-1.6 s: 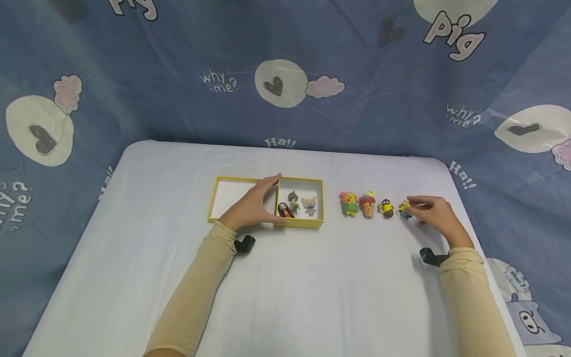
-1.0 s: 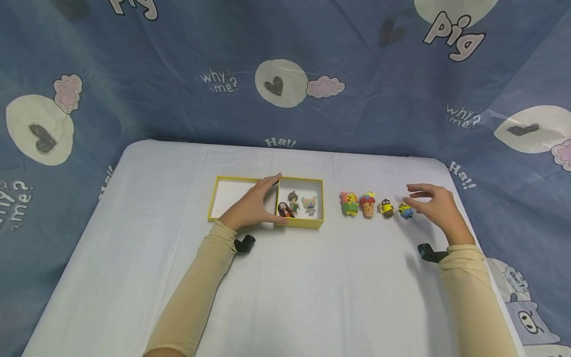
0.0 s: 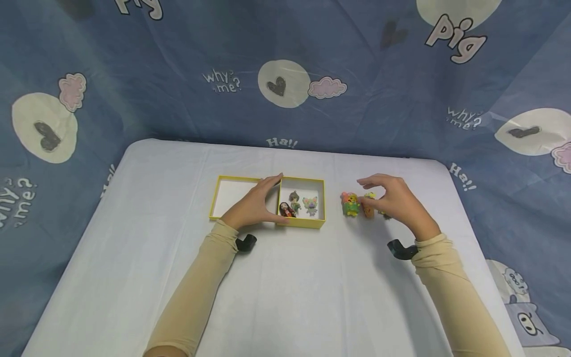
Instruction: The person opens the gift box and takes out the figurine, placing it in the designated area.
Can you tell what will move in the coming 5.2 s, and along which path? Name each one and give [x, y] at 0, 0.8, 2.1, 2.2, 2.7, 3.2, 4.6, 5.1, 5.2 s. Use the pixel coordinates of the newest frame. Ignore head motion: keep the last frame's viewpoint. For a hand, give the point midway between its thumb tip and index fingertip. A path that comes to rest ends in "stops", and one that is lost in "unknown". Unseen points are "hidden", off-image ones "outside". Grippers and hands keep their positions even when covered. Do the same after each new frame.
gray-haired figurine in green outfit: [295, 202] [295, 202] [295, 202] [295, 202] [294, 201] [294, 200] [302, 195] [313, 196] [316, 196]
right hand: [349, 192] [321, 195] [287, 201] [286, 202] [284, 202] [283, 205] [290, 196] [300, 196] [303, 196]

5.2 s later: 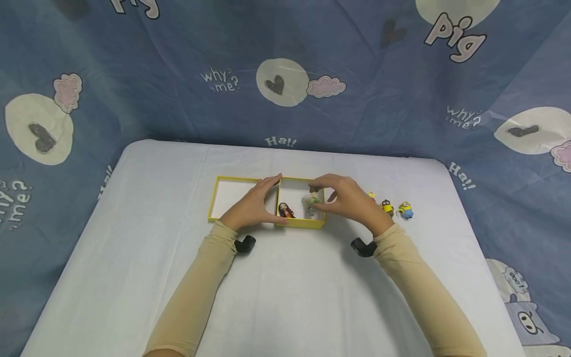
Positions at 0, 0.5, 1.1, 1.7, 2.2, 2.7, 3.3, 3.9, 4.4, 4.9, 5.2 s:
gray-haired figurine in green outfit: [315, 196] [326, 200] [340, 210] [348, 227] [351, 233] [354, 235] stops
right hand: [302, 196] [315, 199] [328, 210] [336, 227] [339, 233] [343, 235] stops

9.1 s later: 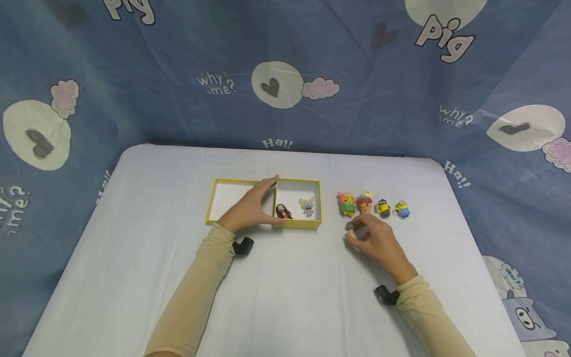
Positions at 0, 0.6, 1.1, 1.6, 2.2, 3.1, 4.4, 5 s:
right hand: [340, 231] [337, 232] [341, 228] [334, 218] [310, 206] [296, 210] [295, 210] [297, 205]

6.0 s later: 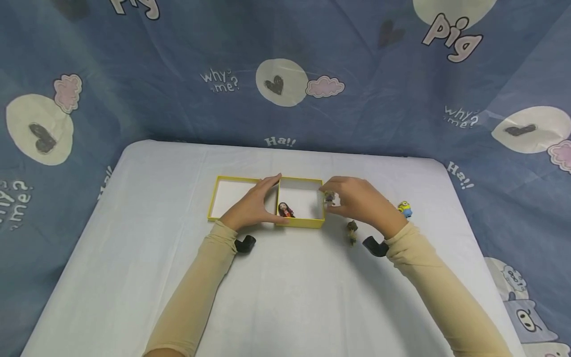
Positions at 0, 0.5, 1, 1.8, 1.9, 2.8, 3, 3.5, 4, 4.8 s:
white cat-like figurine: [328, 198] [341, 205] [354, 211] [368, 225] [368, 226] stops
right hand: [315, 202] [327, 209] [340, 217] [355, 230] [355, 231] [356, 234] [355, 234] [356, 234] [354, 231] [325, 205]

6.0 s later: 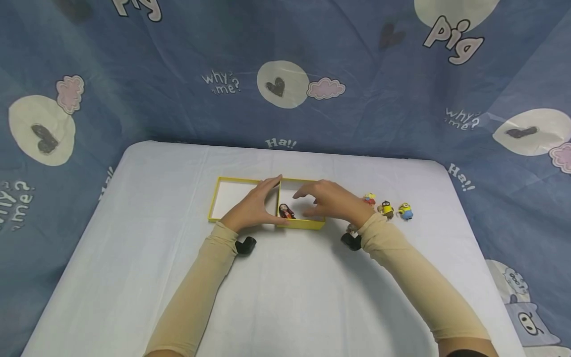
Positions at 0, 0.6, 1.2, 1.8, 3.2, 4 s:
right hand: [291, 207] [280, 210] [278, 212] [277, 213] [281, 210] [282, 210]

